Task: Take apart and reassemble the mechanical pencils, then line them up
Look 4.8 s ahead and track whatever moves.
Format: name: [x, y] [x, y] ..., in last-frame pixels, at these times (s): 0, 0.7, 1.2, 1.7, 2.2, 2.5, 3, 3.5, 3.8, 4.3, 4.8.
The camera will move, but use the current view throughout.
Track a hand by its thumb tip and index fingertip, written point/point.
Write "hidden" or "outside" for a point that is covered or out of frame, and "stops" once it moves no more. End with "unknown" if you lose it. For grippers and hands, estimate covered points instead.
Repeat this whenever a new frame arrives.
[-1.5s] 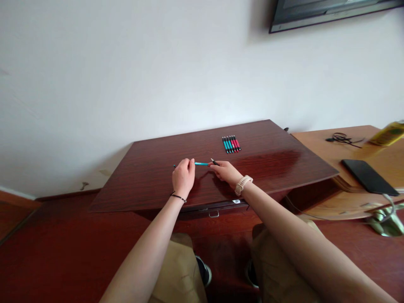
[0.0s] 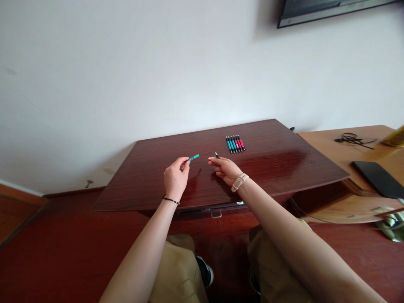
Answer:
teal pen barrel: [193, 158] [187, 166] stops
black pen grip section: [218, 157] [218, 156] [218, 157] [216, 157] [211, 161] [214, 157] [220, 156] [223, 157] [222, 157] [210, 158] [210, 158]
silver cone pen tip: [216, 153] [216, 153] [216, 154] [214, 154] [207, 156] [211, 153] [217, 152] [221, 151] [218, 150] [206, 155] [205, 154]
left hand: [188, 162]/[189, 160] [186, 173]/[187, 172] [187, 173]/[186, 173] [194, 170]/[194, 169] [202, 164]/[202, 165] [195, 163]/[196, 164] [195, 162]/[198, 164] [197, 164]/[200, 165] stops
right hand: [209, 160]/[212, 160] [209, 160]/[211, 161] [208, 161]/[211, 162] [207, 161]/[209, 163] [202, 161]/[204, 169] [206, 159]/[205, 164] [212, 159]/[210, 160] [214, 157]/[216, 160] [212, 159]/[215, 162] [210, 161]/[210, 161] [208, 162]/[209, 162]

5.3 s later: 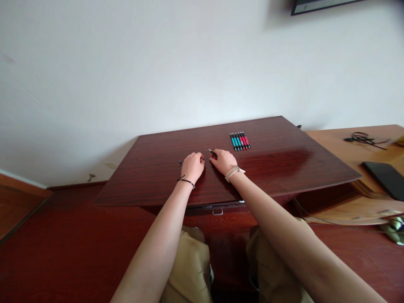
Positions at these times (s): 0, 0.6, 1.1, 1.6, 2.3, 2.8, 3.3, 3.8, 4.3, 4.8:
black pen grip section: [215, 154] hidden hidden hidden [255, 149] [269, 147] [266, 148] [265, 149] [263, 149] [255, 148]
thin white refill tube: hidden hidden hidden [237, 163] [244, 162] [244, 161] [220, 157] stops
left hand: [201, 161]/[203, 161] [200, 157]/[203, 155] [237, 167]/[237, 173] [235, 166]/[236, 173] [239, 169]/[236, 180] [238, 169]/[235, 180] [219, 164]/[217, 170] [220, 166]/[216, 170] stops
right hand: [212, 158]/[212, 158] [229, 141]/[226, 152] [243, 141]/[237, 151] [244, 142]/[236, 150] [261, 144]/[256, 144] [274, 143]/[271, 141] [269, 144]/[265, 144] [268, 144]/[265, 143] [266, 144]/[263, 144] [258, 144]/[254, 143]

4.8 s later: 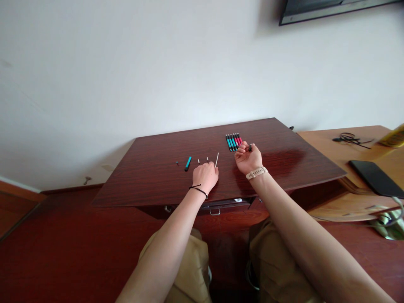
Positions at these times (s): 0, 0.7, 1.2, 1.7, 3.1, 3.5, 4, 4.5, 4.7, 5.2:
black pen grip section: [249, 149] [225, 153] [210, 157] hidden hidden hidden hidden hidden hidden hidden
small metal spring: hidden hidden hidden hidden [214, 158] [221, 153] hidden hidden hidden hidden
left hand: [216, 168]/[212, 171] [218, 158]/[217, 156] [205, 150]/[206, 154] unknown
right hand: [252, 144]/[248, 144] [221, 145]/[226, 158] [218, 147]/[217, 158] [235, 144]/[231, 146] [215, 158]/[217, 160] [222, 153]/[223, 154] [227, 156]/[225, 156] stops

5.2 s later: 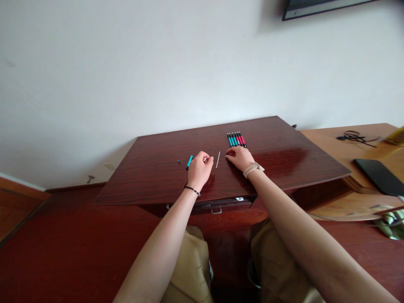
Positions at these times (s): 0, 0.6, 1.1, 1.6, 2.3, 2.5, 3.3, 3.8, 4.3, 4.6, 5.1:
black pen grip section: hidden [207, 158] [214, 165] [222, 171] [220, 170] [217, 172] [217, 168] [217, 166] [217, 167] [216, 168] [189, 154]
silver cone pen tip: hidden hidden [219, 162] [228, 171] [224, 170] [221, 172] [222, 167] [223, 166] [223, 167] [223, 168] hidden
left hand: [211, 158]/[210, 162] [204, 159]/[208, 157] [220, 166]/[217, 163] [227, 175]/[225, 169] [222, 175]/[220, 179] [218, 174]/[216, 182] [213, 168]/[214, 181] [213, 168]/[211, 181] [213, 168]/[211, 182] [211, 167]/[209, 184] [184, 157]/[187, 167]
right hand: [227, 156]/[227, 155] [235, 154]/[233, 148] [227, 158]/[225, 159] [230, 170]/[232, 172] [225, 172]/[228, 174] [222, 174]/[225, 176] [224, 169]/[226, 172] [224, 169]/[227, 171] [224, 170]/[227, 172] [224, 170]/[227, 172] [233, 161]/[235, 162]

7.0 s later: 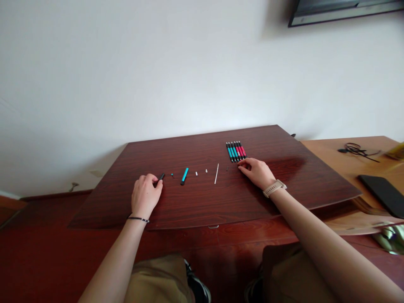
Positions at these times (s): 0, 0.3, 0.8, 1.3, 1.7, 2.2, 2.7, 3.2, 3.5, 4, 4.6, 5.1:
black pen grip section: [160, 178] [161, 178] [161, 178] [161, 178] [161, 178] [161, 178] [161, 178] [161, 178] [162, 176] [161, 175] [193, 175] [198, 175]
left hand: [160, 181]/[157, 183] [169, 178]/[166, 174] [212, 201]/[212, 205] [212, 202]/[212, 204] [212, 202]/[212, 204] [212, 202]/[212, 204] [210, 198]/[211, 202] [166, 174]/[166, 171] [162, 177]/[164, 174] [160, 176]/[163, 172] [191, 177]/[195, 172] [197, 178]/[200, 174]
right hand: [241, 168]/[239, 166] [241, 171]/[240, 170] [219, 200]/[220, 203] [219, 200]/[219, 203] [219, 200]/[220, 203] [219, 200]/[219, 203] [219, 201]/[219, 203] [218, 201]/[219, 203] [218, 201]/[219, 203] [226, 189]/[224, 187] [243, 168]/[241, 162] [239, 165]/[239, 165]

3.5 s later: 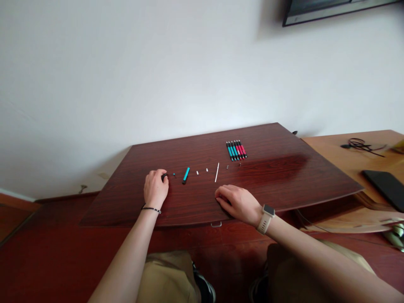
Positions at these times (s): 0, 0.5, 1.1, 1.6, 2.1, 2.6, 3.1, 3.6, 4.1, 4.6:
black pen grip section: [164, 176] [163, 175] [192, 174] [197, 174] [208, 175] stops
silver cone pen tip: [240, 165] [240, 165] [240, 165] [237, 162] [218, 172] [216, 176] stops
left hand: [165, 177]/[166, 174] [163, 176]/[165, 172] [191, 176]/[195, 171] [198, 177]/[200, 173] [207, 177]/[205, 172] [208, 179]/[208, 175] [208, 178]/[208, 175] [207, 176]/[206, 176] [208, 178]/[206, 178] [205, 176]/[204, 182]
right hand: [218, 199]/[219, 201] [226, 187]/[223, 185] [242, 166]/[241, 161] [239, 163]/[238, 163] [219, 174]/[220, 171] [216, 178]/[217, 177] [216, 179]/[216, 178] [214, 181]/[215, 180] [216, 179]/[216, 178] [216, 178]/[217, 177]

